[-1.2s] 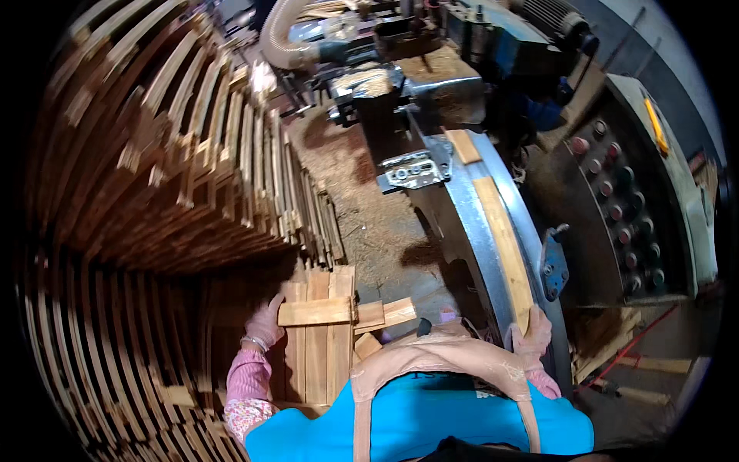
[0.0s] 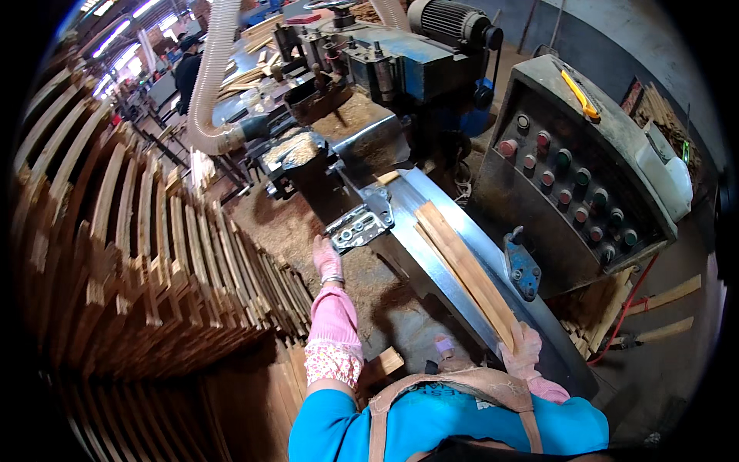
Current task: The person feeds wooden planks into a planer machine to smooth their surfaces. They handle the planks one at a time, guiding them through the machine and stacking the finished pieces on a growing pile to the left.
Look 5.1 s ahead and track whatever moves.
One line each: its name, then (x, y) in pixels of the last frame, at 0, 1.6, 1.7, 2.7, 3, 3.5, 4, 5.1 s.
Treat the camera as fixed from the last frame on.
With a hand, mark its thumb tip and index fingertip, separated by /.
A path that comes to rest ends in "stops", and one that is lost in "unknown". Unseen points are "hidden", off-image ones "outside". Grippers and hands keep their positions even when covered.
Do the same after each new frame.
pair of curved wooden planks: (468, 271) (405, 191) (404, 190) hidden hidden hidden hidden hidden
curved wooden plank: hidden (334, 377) (334, 375) (466, 269) (407, 167) (469, 273) (414, 206) hidden
curved wooden plank: outside outside outside outside outside (302, 439) (277, 325) (391, 176)
left hand: (326, 239)/(319, 237) (365, 418)/(332, 414) (368, 417)/(334, 412) (420, 330)/(404, 312) (345, 379)/(328, 365) outside/(276, 445) (278, 378)/(250, 353) (363, 345)/(335, 330)
right hand: (502, 347)/(513, 323) (418, 223)/(416, 211) (414, 223)/(413, 212) (499, 341)/(510, 316) (443, 254)/(456, 230) (505, 339)/(514, 320) (435, 251)/(437, 239) (433, 239)/(440, 214)

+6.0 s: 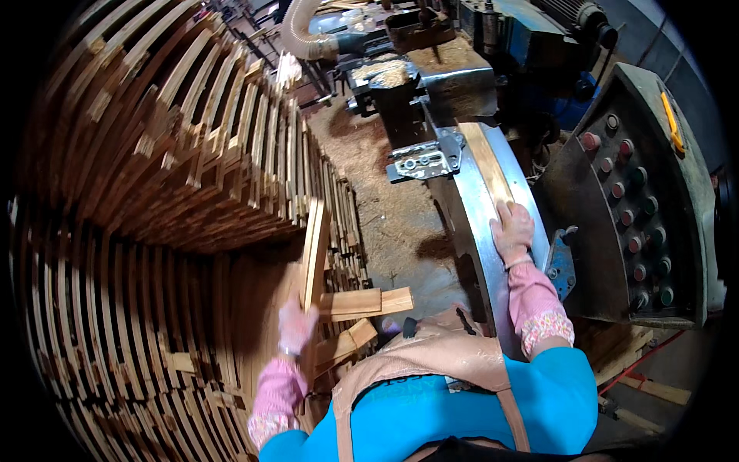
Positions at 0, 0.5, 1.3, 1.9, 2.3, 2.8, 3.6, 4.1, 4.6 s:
curved wooden plank: (487, 169) (480, 141) hidden hidden hidden hidden hidden hidden hidden
pair of curved wooden planks: (314, 256) (466, 195) (484, 160) (492, 177) (483, 156) hidden hidden hidden hidden
curved wooden plank: hidden hidden hidden (299, 287) (382, 175) (512, 199) (507, 231) (486, 159) (475, 135)
curved wooden plank: hidden hidden hidden hidden hidden hidden (283, 302) (317, 225) (502, 243)
left hand: (313, 303)/(302, 284) (448, 209)/(447, 199) (335, 303)/(315, 282) (297, 329)/(284, 309) (381, 170)/(381, 167) (427, 253)/(423, 241) (294, 338)/(270, 317) (324, 225)/(320, 208) (463, 232)/(463, 223)
right hand: (496, 222)/(501, 205) (478, 296)/(498, 266) (500, 246)/(517, 221) (502, 248)/(510, 231) (445, 248)/(455, 212) (511, 290)/(531, 270) (516, 306)/(534, 287) (487, 204)/(495, 190) (504, 326)/(522, 300)

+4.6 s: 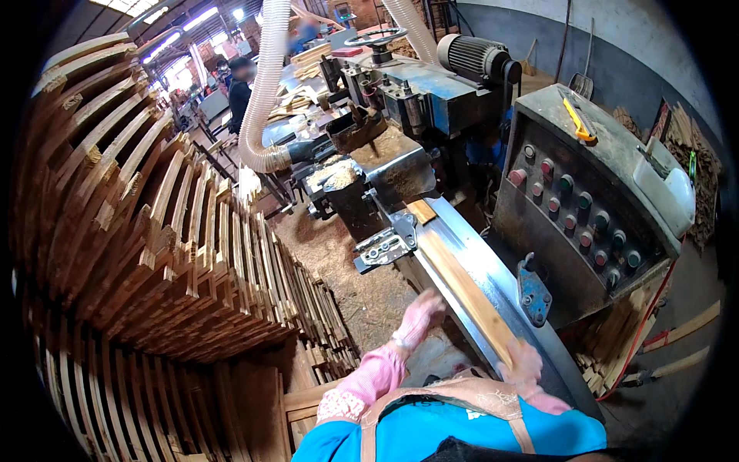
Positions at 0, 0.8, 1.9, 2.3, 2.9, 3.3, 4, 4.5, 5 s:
curved wooden plank: (468, 295) (470, 282) (423, 221) hidden hidden hidden hidden hidden hidden
pair of curved wooden planks: hidden (273, 403) (385, 259) (453, 244) (473, 291) (446, 245) (421, 214) hidden hidden
curved wooden plank: (309, 398) (309, 398) (309, 398) (309, 398) (316, 389) (271, 329) (475, 297) (418, 185) (489, 311)
curved wooden plank: (389, 373) (389, 373) (389, 373) (389, 373) (387, 364) (272, 292) (464, 306) (427, 219) (427, 219)
curved wooden plank: (338, 421) (338, 421) (338, 421) (338, 421) (338, 421) (338, 421) hidden hidden (326, 439)
curved wooden plank: (367, 409) (367, 409) (367, 409) (367, 409) (367, 409) (367, 409) hidden hidden (356, 427)
left hand: (433, 297)/(433, 290) (291, 431)/(264, 421) (411, 280)/(407, 274) (399, 356)/(384, 339) (357, 398)/(348, 369) (288, 313)/(266, 289) (413, 272)/(421, 271) (391, 359)/(377, 343) (343, 452)/(324, 432)
right hand: (499, 363)/(507, 336) (502, 347)/(511, 326) (445, 347)/(456, 308) (492, 315)/(504, 292) (506, 349)/(516, 328) (475, 296)/(477, 278) (511, 374)/(524, 349) (447, 257)/(465, 234) (520, 379)/(534, 357)

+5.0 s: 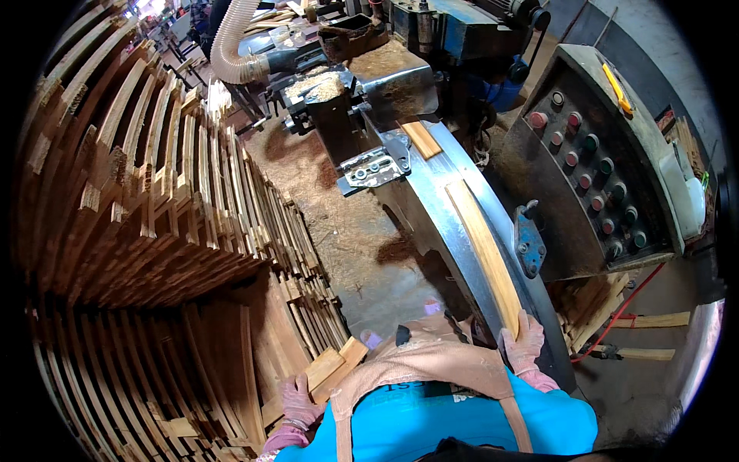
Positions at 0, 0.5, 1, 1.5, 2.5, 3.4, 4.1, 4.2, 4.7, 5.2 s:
curved wooden plank: (488, 254) (433, 165) (430, 145) hidden hidden hidden hidden hidden hidden hidden
curved wooden plank: (305, 385) (276, 289) (356, 191) (461, 198) hidden hidden hidden hidden hidden hidden
curved wooden plank: (336, 371) (334, 315) (335, 201) (368, 242) (433, 162) (409, 128) hidden hidden hidden hidden
curved wooden plank: hidden hidden hidden hidden (243, 340) (485, 210) (458, 205) (466, 222) (435, 163) (426, 139)
pair of curved wooden planks: hidden hidden hidden hidden hidden hidden hidden hidden (299, 306) (415, 189)
left hand: (323, 398)/(302, 376) (291, 332)/(264, 313) (314, 167)/(330, 162) (301, 198)/(327, 182) (267, 381)/(245, 371) (413, 268)/(402, 257) (255, 377)/(223, 372) (249, 381)/(220, 372) (283, 354)/(274, 335) (428, 213)/(427, 202)
right hand: (504, 329)/(520, 308) (455, 212)/(457, 197) (420, 279)/(427, 241) (481, 265)/(490, 248) (460, 210)/(461, 197) (493, 292)/(512, 267) (489, 270)/(501, 245) (498, 290)/(512, 265) (457, 212)/(461, 195) (452, 285)/(467, 252)

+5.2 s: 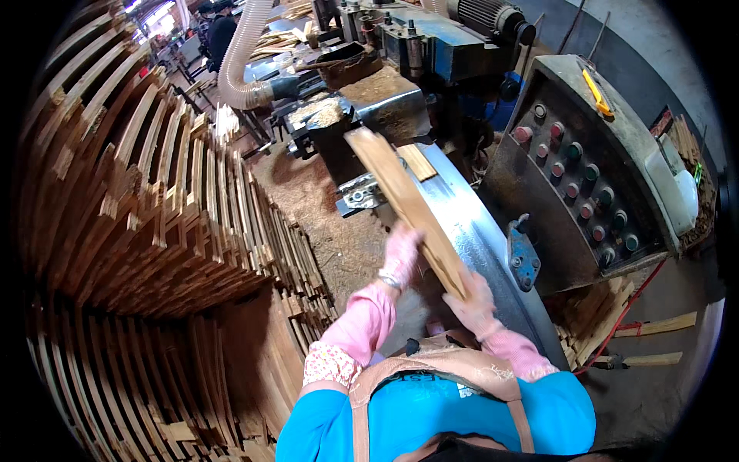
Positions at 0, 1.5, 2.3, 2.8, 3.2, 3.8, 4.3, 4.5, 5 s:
pair of curved wooden planks: (408, 210) (434, 184) hidden hidden hidden hidden hidden hidden hidden
curved wooden plank: hidden (247, 359) (475, 246) (426, 168) (460, 237) (423, 178) hidden hidden hidden
curved wooden plank: hidden hidden hidden hidden (237, 355) (312, 216) (474, 221) (464, 164) (464, 244)
left hand: (420, 232)/(419, 222) (263, 405)/(240, 396) (421, 282)/(414, 274) (278, 322)/(262, 329) (252, 391)/(233, 394) (308, 221)/(320, 214) (391, 271)/(396, 273) (378, 267)/(380, 265) (347, 304)/(348, 304)
right hand: (447, 301)/(460, 268) (457, 231)/(460, 218) (493, 319)/(509, 294) (460, 236)/(470, 212) (494, 302)/(507, 280) (385, 263)/(376, 241) (491, 299)/(508, 274) (467, 239)/(489, 220) (496, 303)/(502, 285)

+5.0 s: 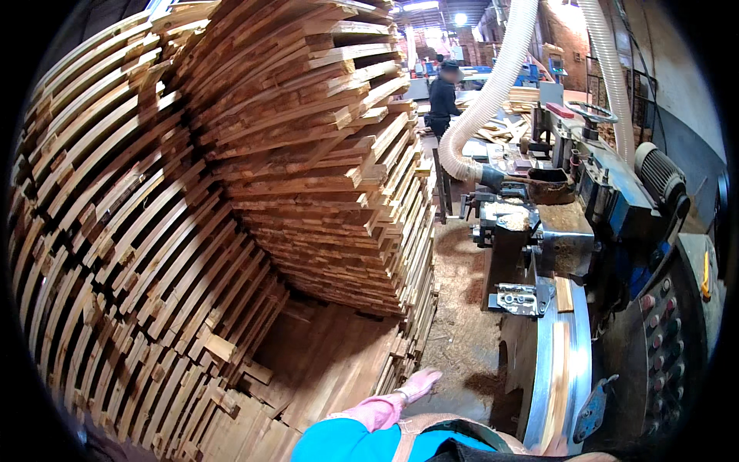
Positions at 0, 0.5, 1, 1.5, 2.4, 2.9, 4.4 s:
curved wooden plank: (558, 381) (565, 312) hidden hidden hidden hidden hidden
bundle of stacked curved planks: (318, 46) (318, 46) (318, 46) (348, 14) (328, 29) (276, 39) (251, 28)
left hand: (442, 374)/(440, 375) (436, 372)/(429, 364) (343, 209)/(327, 178) (344, 55)/(347, 37) (287, 92)/(280, 56) (213, 103)/(213, 81) (205, 95)/(183, 100)
right hand: (544, 444)/(561, 431) (554, 355)/(561, 347) (498, 236)/(505, 220) (392, 50)/(417, 30) (397, 34)/(410, 18) (399, 25)/(414, 8) (349, 47)/(353, 47)

